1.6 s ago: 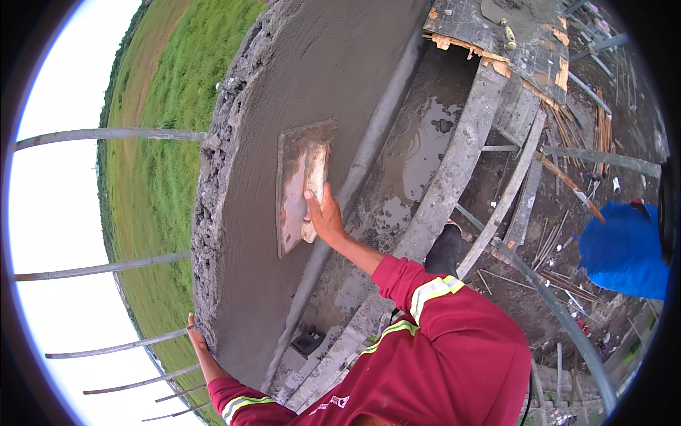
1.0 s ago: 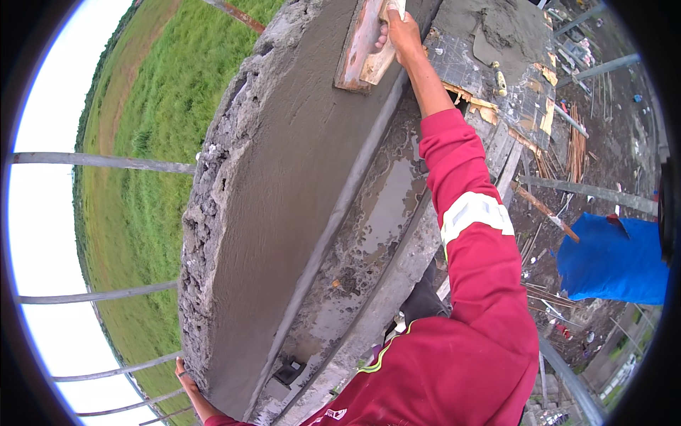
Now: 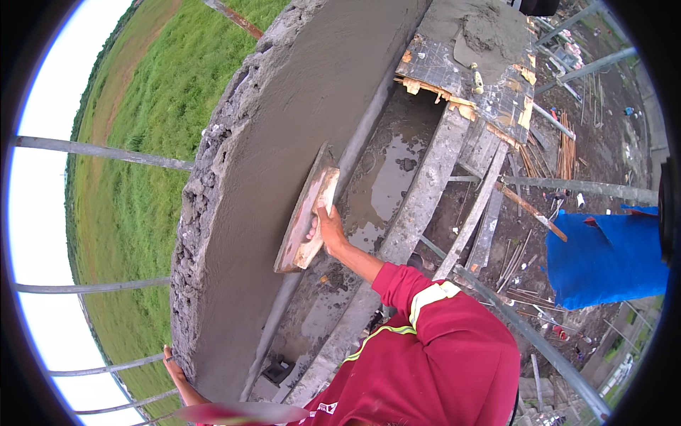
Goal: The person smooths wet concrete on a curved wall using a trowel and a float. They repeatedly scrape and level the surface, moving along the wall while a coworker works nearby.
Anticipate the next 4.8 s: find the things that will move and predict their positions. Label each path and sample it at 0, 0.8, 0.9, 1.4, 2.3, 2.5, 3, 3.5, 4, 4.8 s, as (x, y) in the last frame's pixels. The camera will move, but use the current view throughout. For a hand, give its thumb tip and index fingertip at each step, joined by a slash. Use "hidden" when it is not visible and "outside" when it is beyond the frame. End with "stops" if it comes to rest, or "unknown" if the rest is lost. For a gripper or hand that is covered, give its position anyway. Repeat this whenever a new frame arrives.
wooden float: (308, 210) (442, 121) (440, 123) (444, 133) stops
left hand: (162, 345)/(174, 346) (143, 340)/(152, 337) (115, 325)/(120, 313) (168, 197)/(171, 195) (165, 204)/(159, 190) unknown
right hand: (321, 201)/(319, 204) (443, 118)/(455, 109) (440, 128)/(458, 117) (407, 206)/(438, 210) (413, 188)/(449, 191) (411, 189)/(448, 191) (407, 190)/(443, 194) (405, 197)/(439, 194) (430, 203)/(436, 196) outside/(380, 409)

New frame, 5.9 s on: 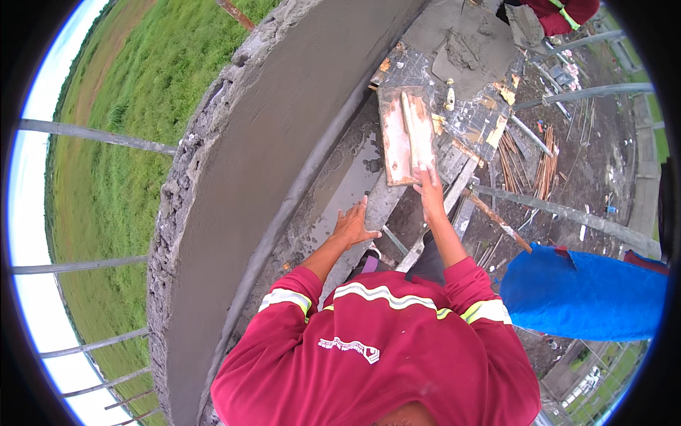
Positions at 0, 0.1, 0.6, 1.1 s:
wooden float: (408, 135) (407, 136) (391, 160) (487, 160)
left hand: (377, 232)/(362, 197) (377, 236)/(362, 199) (363, 143)/(355, 135) (444, 79)/(444, 88)
right hand: (422, 166)/(419, 162) (415, 157)/(422, 150) (407, 155)/(413, 150) (497, 157)/(487, 152)

